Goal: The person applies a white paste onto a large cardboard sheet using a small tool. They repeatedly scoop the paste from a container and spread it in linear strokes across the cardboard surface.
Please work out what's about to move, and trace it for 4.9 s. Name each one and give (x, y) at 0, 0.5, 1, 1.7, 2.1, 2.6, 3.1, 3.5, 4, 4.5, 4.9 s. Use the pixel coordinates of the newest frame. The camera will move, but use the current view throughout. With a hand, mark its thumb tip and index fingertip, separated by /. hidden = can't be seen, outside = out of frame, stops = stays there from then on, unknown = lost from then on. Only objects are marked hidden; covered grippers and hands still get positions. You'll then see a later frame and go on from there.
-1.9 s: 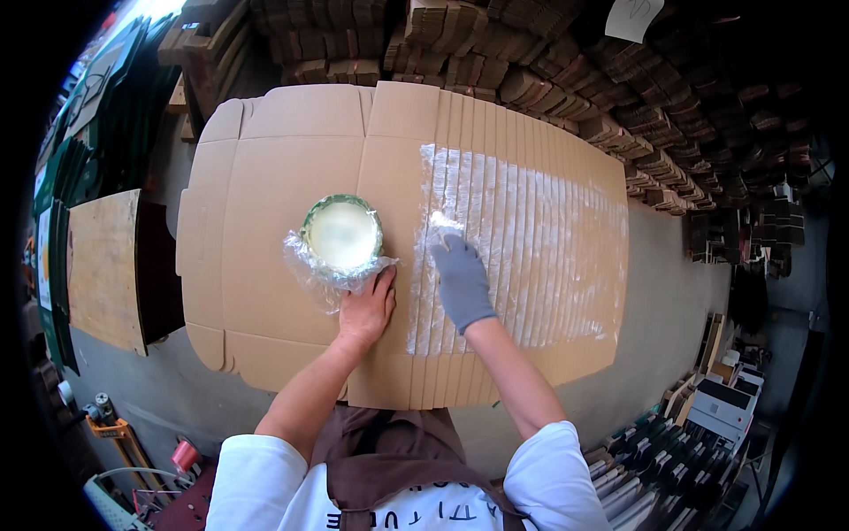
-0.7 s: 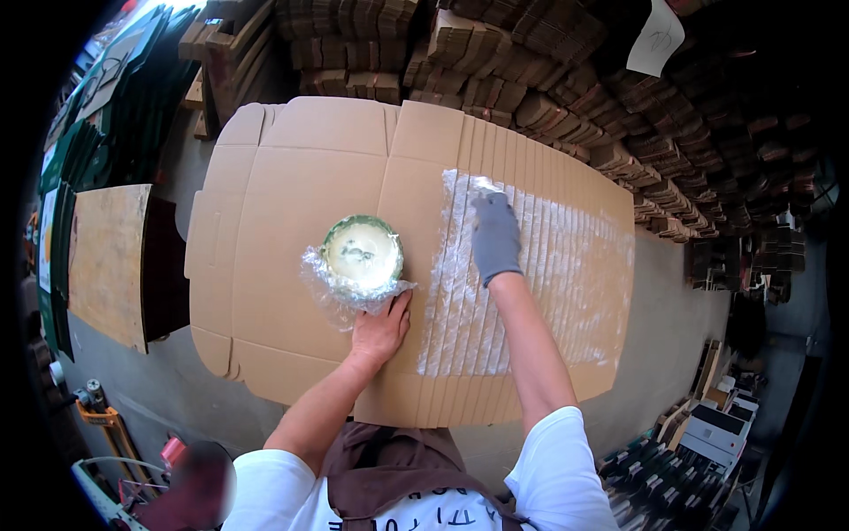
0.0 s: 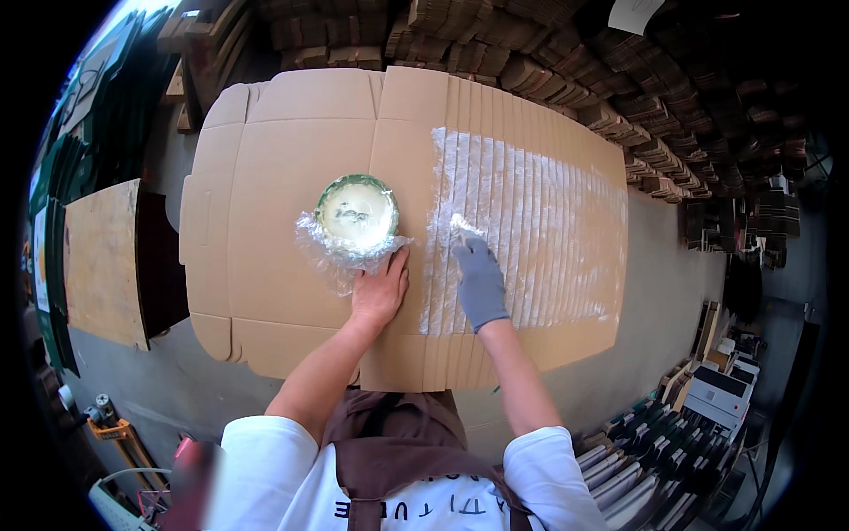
small wooden-handled paste brush: (464, 232) (452, 224) (458, 178) (463, 264) (449, 310) (488, 261) (502, 248) (520, 267) (506, 229) (471, 246) (461, 236)
right hand: (466, 269)/(457, 247) (450, 247)/(451, 237) (461, 206)/(456, 198) (460, 297)/(455, 278) (440, 343)/(438, 327) (478, 288)/(475, 276) (494, 279)/(490, 264) (516, 292)/(515, 279) (511, 256)/(508, 240) (473, 275)/(464, 260) (460, 261)/(456, 250)

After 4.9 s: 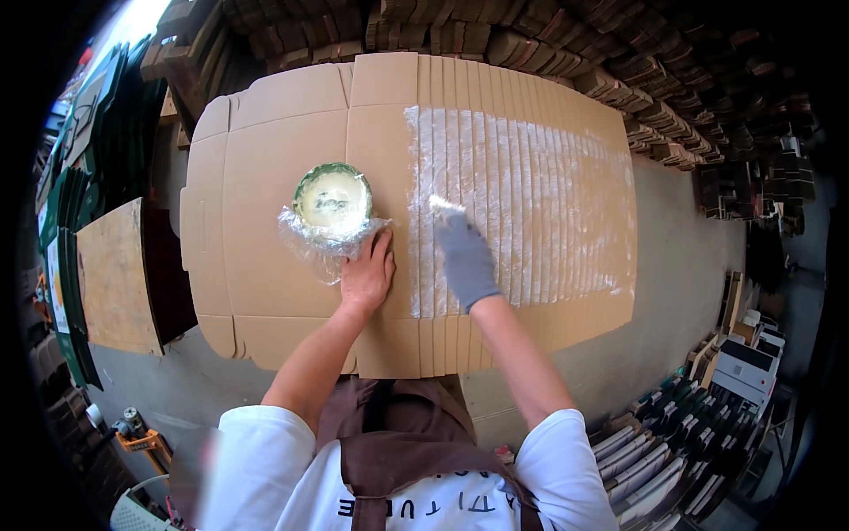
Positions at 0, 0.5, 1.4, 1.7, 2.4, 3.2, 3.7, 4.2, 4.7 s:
small wooden-handled paste brush: (448, 214) (489, 185) (446, 133) (448, 196) (471, 272) (448, 293) (475, 302) (467, 264) (533, 300)
right hand: (449, 239)/(444, 229) (488, 204)/(490, 194) (455, 151)/(449, 139) (464, 214)/(454, 204) (480, 297)/(473, 288) (459, 318)/(452, 307) (472, 330)/(470, 316) (464, 287)/(469, 277) (523, 319)/(525, 313)

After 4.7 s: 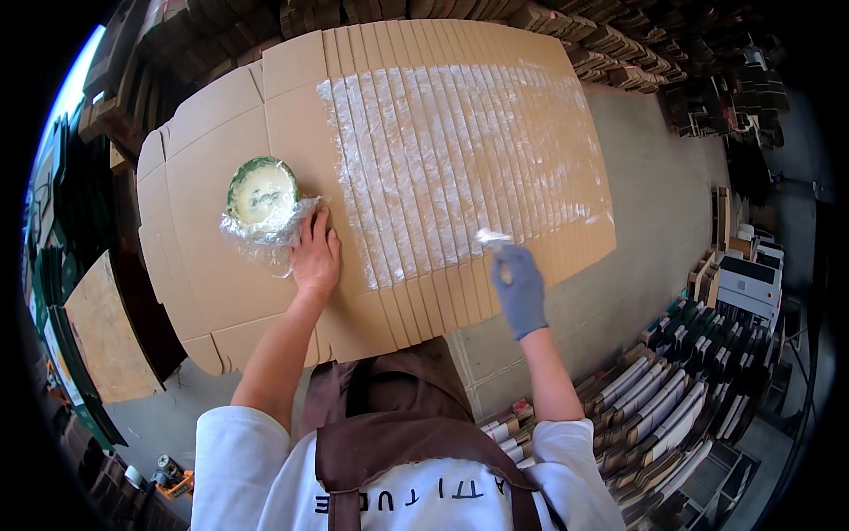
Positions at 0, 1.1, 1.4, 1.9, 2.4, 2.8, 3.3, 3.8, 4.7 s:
green paste bowl with plastic wrap: (263, 198) (263, 198) (263, 198) (263, 198) (263, 198) (263, 198) (263, 198) (263, 199) (283, 186)
small wooden-handled paste brush: (496, 246) (466, 213) (473, 212) (501, 160) (536, 172) (511, 186) (475, 203) (451, 207) (483, 232)
left hand: (334, 234)/(324, 211) (329, 235)/(319, 212) (330, 237)/(321, 213) (329, 238)/(319, 214) (330, 242)/(319, 217) (330, 236)/(319, 212) (301, 251)/(302, 248) (265, 238)/(261, 231) (286, 217)/(286, 208)
right hand: (490, 268)/(490, 260) (471, 228)/(472, 221) (473, 229)/(474, 222) (490, 171)/(492, 165) (548, 176)/(549, 171) (528, 191)/(525, 190) (503, 210)/(497, 204) (485, 210)/(477, 203) (512, 233)/(504, 225)

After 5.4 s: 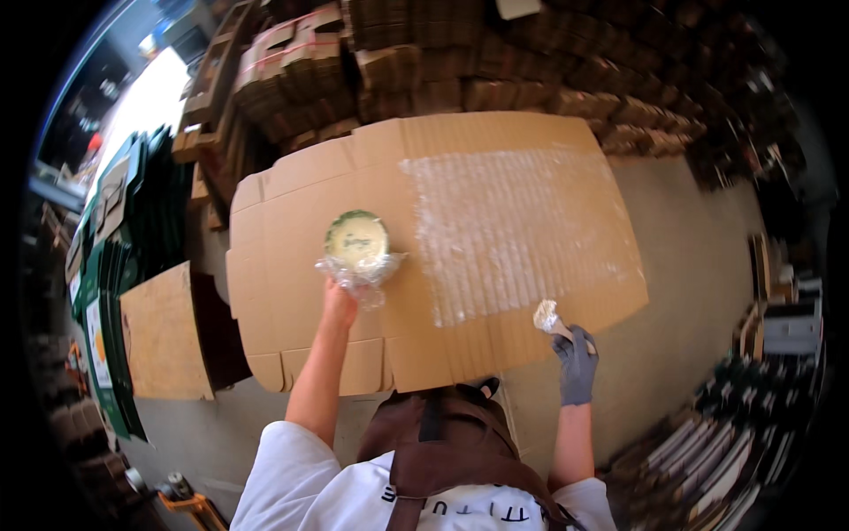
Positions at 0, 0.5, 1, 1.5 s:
green paste bowl with plastic wrap: (357, 244) (509, 379) (505, 404) (457, 310)
small wooden-handled paste brush: (556, 325) (603, 395) (544, 429) (496, 401)
left hand: (349, 267)/(345, 254) (467, 385)/(469, 367) (477, 404)/(478, 398) (443, 307)/(443, 304)
right hand: (578, 332)/(573, 327) (619, 412)/(613, 405) (554, 443)/(549, 437) (508, 411)/(503, 408)

